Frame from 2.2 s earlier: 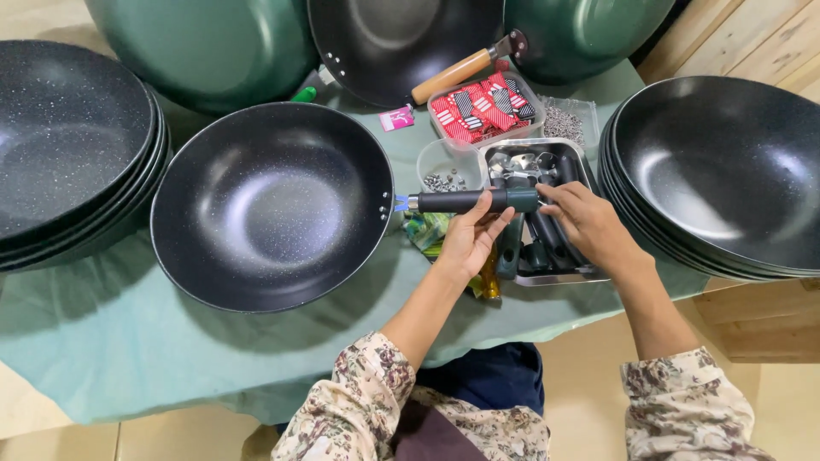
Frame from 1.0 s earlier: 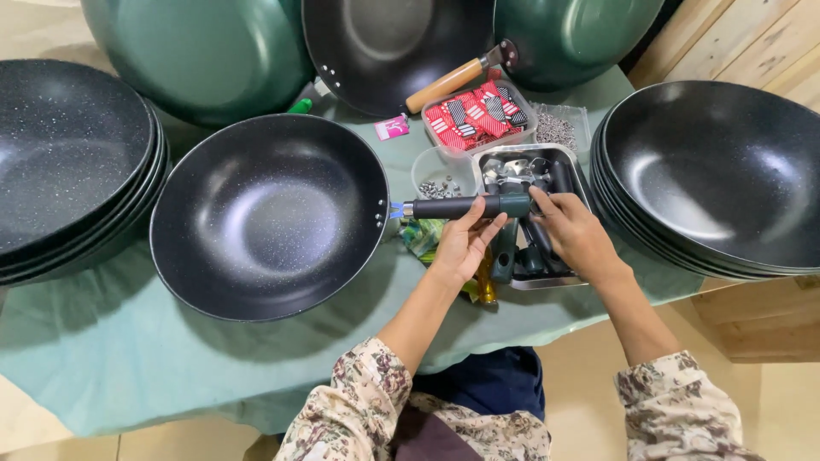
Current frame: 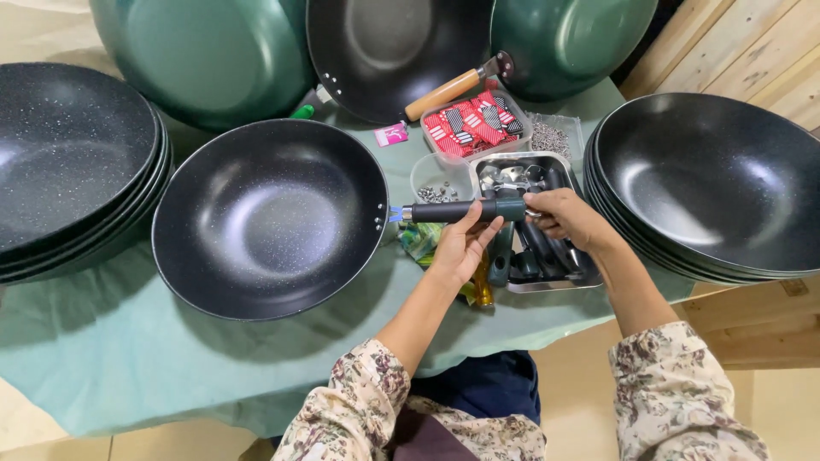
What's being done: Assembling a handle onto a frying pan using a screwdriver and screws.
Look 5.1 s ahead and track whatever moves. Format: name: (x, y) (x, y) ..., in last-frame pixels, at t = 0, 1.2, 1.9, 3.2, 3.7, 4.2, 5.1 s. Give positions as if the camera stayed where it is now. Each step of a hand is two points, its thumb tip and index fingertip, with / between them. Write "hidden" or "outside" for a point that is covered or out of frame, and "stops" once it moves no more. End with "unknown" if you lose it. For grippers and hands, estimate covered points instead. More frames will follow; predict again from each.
red striped tag with white back: hidden hidden hidden hidden (502, 110) (511, 104) (482, 182)
left hand: (479, 201)/(485, 200) (479, 200)/(484, 201) (481, 205)/(491, 214) (487, 128)/(505, 109) (497, 111)/(497, 94) (505, 103)/(501, 90) (474, 172)/(476, 158)
right hand: (524, 198)/(527, 220) (532, 201)/(532, 211) (535, 205)/(535, 214) (501, 120)/(502, 125) (551, 134)/(549, 139) (557, 135)/(557, 135) (530, 145)/(524, 141)

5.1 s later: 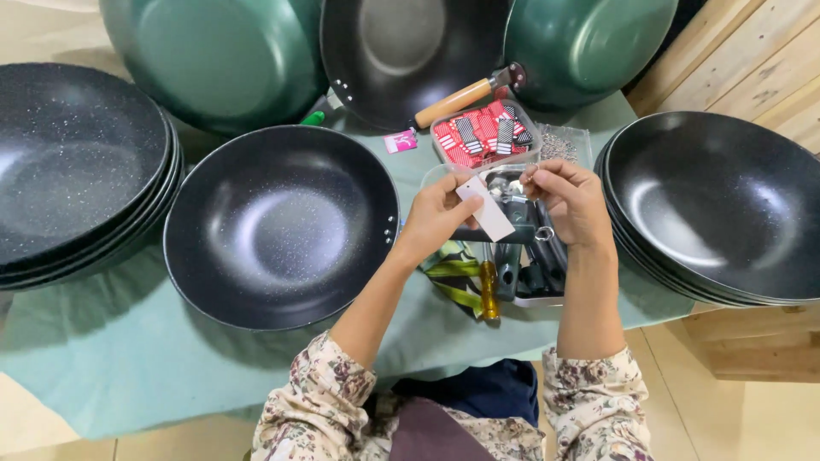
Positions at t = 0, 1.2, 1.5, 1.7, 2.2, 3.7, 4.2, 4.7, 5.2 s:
red striped tag with white back: (486, 209) (430, 293) (426, 286) (425, 283) (431, 287) (473, 287) (500, 286) (507, 278) (504, 278)
small silver ball chain: (527, 181) (459, 273) (439, 279) (436, 277) (441, 281) (506, 280) (525, 272) (525, 261) (524, 261)
left hand: (479, 199)/(480, 184) (419, 292)/(421, 275) (425, 294)/(426, 275) (421, 294)/(427, 273) (421, 296)/(431, 277) (486, 286)/(481, 285) (506, 285)/(502, 286) (509, 277)/(503, 279) (509, 275)/(505, 277)
right hand: (535, 172)/(529, 168) (456, 282)/(455, 277) (436, 285)/(437, 275) (432, 284)/(434, 276) (438, 285)/(442, 280) (532, 278)/(521, 272) (557, 250)/(555, 243) (537, 240)/(543, 237) (537, 241)/(544, 239)

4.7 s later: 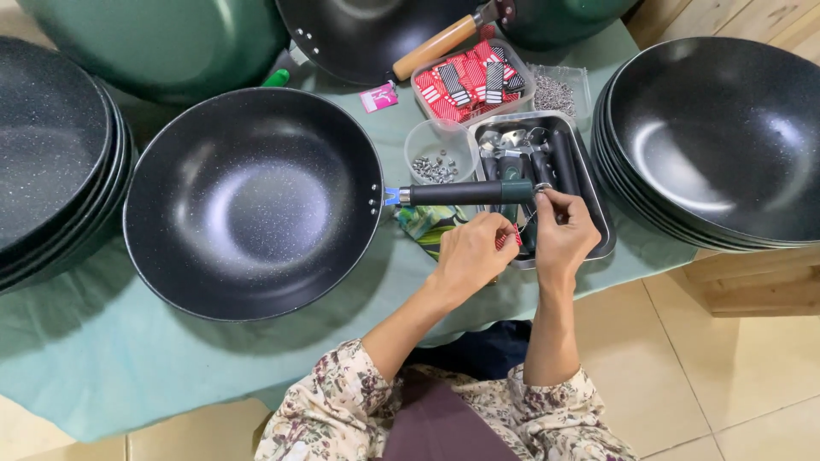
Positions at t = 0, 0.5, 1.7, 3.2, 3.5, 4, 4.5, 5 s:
red striped tag with white back: (511, 238) (508, 238) (536, 196) (536, 224) (536, 226) (542, 219) (549, 212) (538, 216)
small silver ball chain: (529, 219) (528, 219) (546, 190) (557, 180) stops
left hand: (513, 237)/(506, 240) (513, 235)/(508, 237) (533, 193)/(532, 192) (545, 184)/(559, 164) (544, 184)/(559, 151) (544, 189)/(559, 163) (548, 182)/(545, 181) (545, 183)/(543, 182)
right hand: (541, 195)/(548, 190) (541, 196)/(549, 192) (554, 188)/(557, 182) (559, 182)/(583, 164) (552, 184)/(558, 175) (557, 181)/(573, 166) (557, 183)/(564, 177) (557, 180)/(557, 176)

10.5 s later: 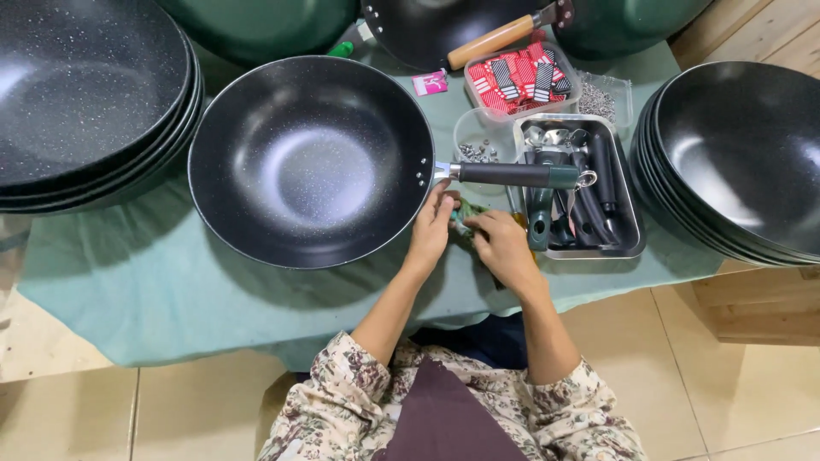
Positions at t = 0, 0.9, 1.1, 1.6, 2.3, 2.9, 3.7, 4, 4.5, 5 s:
green patterned cloth: (469, 222) (528, 143) (508, 140) (555, 132) (546, 169) (516, 162) (519, 139) (456, 151) (509, 141) (566, 139)
left hand: (448, 198)/(446, 180) (444, 179)/(463, 174) (442, 176)/(464, 172) (431, 173)/(459, 172) stops
right hand: (476, 232)/(465, 225) (512, 168)/(523, 146) (491, 168)/(500, 152) (540, 151)/(552, 139) (515, 183)/(515, 159) (511, 188)/(510, 157) (513, 168)/(518, 146) (451, 186)/(452, 157) (495, 176)/(504, 152) (546, 166)/(561, 147)

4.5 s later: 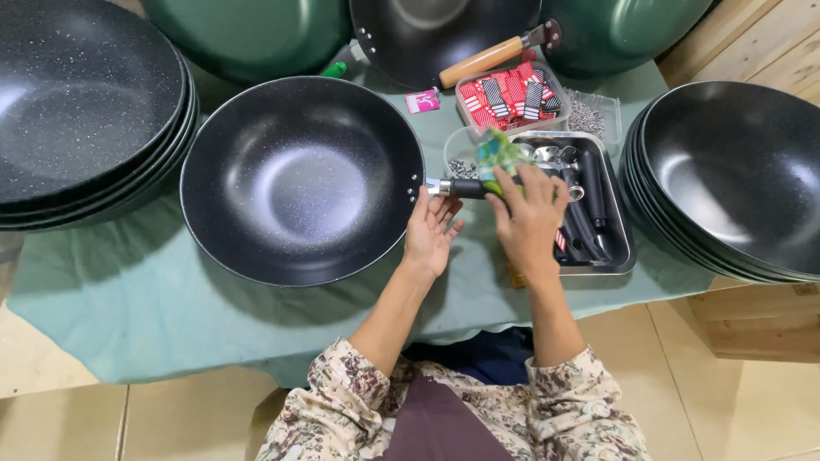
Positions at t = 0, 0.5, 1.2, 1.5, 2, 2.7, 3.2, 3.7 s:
black speckled pan with green exterior and black-green handle: (302, 182) (302, 181) (307, 181) (306, 180) (342, 179) (359, 112) (350, 117) (329, 119)
metal hanging ring screw: (577, 193) (577, 191) (577, 186) (576, 183) (710, 95) (283, 114) outside hidden
red striped tag with white back: (561, 236) (561, 236) (561, 236) (560, 221) (635, 169) outside outside outside
small silver ball chain: hidden hidden hidden (566, 190) (692, 125) (283, 150) outside outside
green patterned cloth: (500, 159) (556, 158) (478, 176) (430, 201) (446, 186) (301, 43) outside outside
left hand: (421, 187)/(452, 187) (420, 188)/(451, 188) (442, 220)/(435, 192) (403, 233)/(401, 211) (415, 219)/(420, 206) (286, 173)/(315, 169) (264, 198)/(292, 190) (181, 123)/(193, 149)
right hand: (487, 193)/(496, 169) (538, 183)/(552, 165) (466, 203)/(469, 190) (429, 227)/(434, 207) (435, 219)/(444, 197) (325, 109)/(307, 69) outside outside

